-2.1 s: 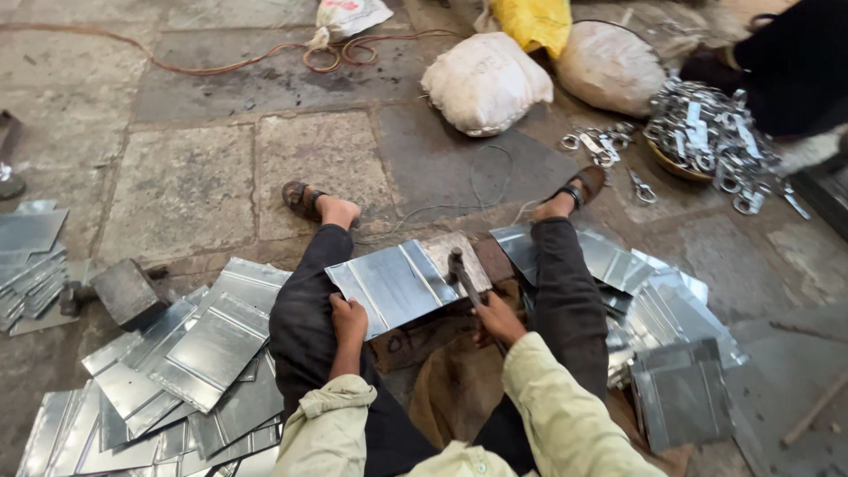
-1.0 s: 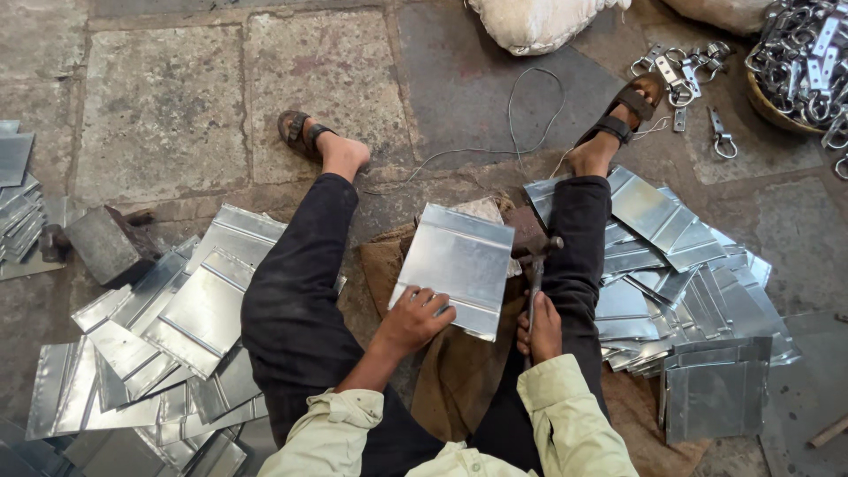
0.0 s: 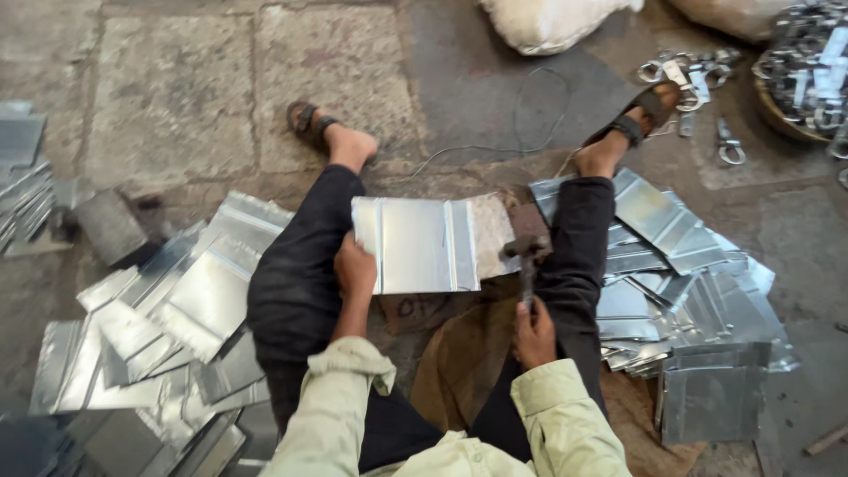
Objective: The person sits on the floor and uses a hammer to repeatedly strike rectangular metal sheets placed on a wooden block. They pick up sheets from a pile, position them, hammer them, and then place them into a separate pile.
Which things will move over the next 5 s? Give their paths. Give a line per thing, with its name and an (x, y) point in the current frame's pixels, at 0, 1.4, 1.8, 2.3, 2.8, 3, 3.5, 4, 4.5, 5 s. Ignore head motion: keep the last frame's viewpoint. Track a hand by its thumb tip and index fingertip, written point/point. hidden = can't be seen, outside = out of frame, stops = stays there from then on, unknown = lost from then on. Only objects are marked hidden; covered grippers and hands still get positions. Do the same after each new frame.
hammer: (526, 278) (498, 235) (502, 263) (489, 271) (517, 271) (509, 285) (517, 273) (515, 276) (503, 278) (490, 287)
ridged rectangular metal sheet: (416, 245) (404, 249) (405, 248) (393, 237) (421, 238) (430, 243) (432, 251) (425, 223) (422, 218) (412, 226)
left hand: (360, 242)/(355, 231) (391, 262)/(369, 234) (384, 255)/(359, 228) (343, 250)/(324, 227) (373, 245)/(343, 232) (391, 238)/(364, 225) (396, 248)/(388, 248) (424, 272)/(413, 274) (383, 256)/(372, 244) (364, 244)/(343, 220)
right hand: (519, 303)/(517, 294) (494, 262)/(498, 257) (499, 294)/(505, 283) (487, 309)/(492, 295) (512, 308)/(510, 295) (513, 313)/(509, 303) (524, 299)/(516, 292) (515, 304)/(510, 296) (496, 308)/(503, 300) (486, 315)/(488, 312)

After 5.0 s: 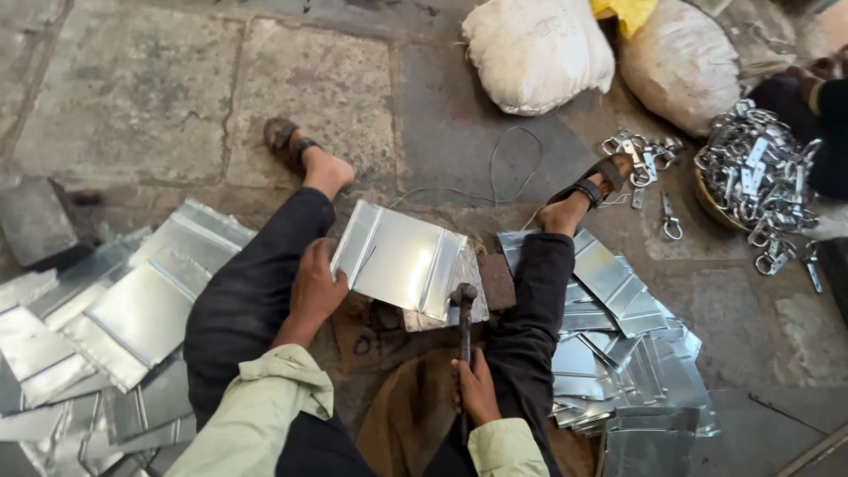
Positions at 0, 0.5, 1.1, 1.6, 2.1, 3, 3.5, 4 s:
hammer: (465, 331) (476, 325) (470, 331) (519, 314) (467, 316) (590, 298) (485, 308) (502, 313)
ridged rectangular metal sheet: (399, 260) (398, 259) (389, 247) (389, 246) (391, 242) (393, 260) stops
left hand: (346, 270)/(328, 242) (366, 268)/(340, 253) (366, 237)/(328, 232) (363, 232)/(327, 230) (365, 229)/(331, 228) (365, 235)/(333, 233) stops
right hand: (459, 359)/(460, 356) (478, 362)/(466, 364) (462, 368)/(460, 378) (504, 367)/(498, 382) (474, 357)/(470, 372) (544, 375)/(549, 359) (491, 345)/(485, 358) (521, 357)/(509, 348)

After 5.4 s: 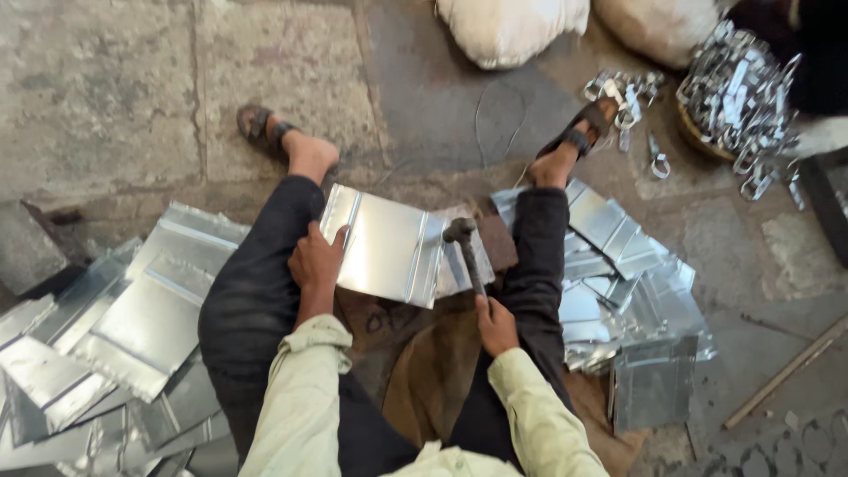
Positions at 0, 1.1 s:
hammer: (470, 262) (489, 248)
left hand: (350, 229)/(320, 235) (361, 242)/(325, 244)
right hand: (485, 297)/(483, 305) (492, 279)/(489, 286)

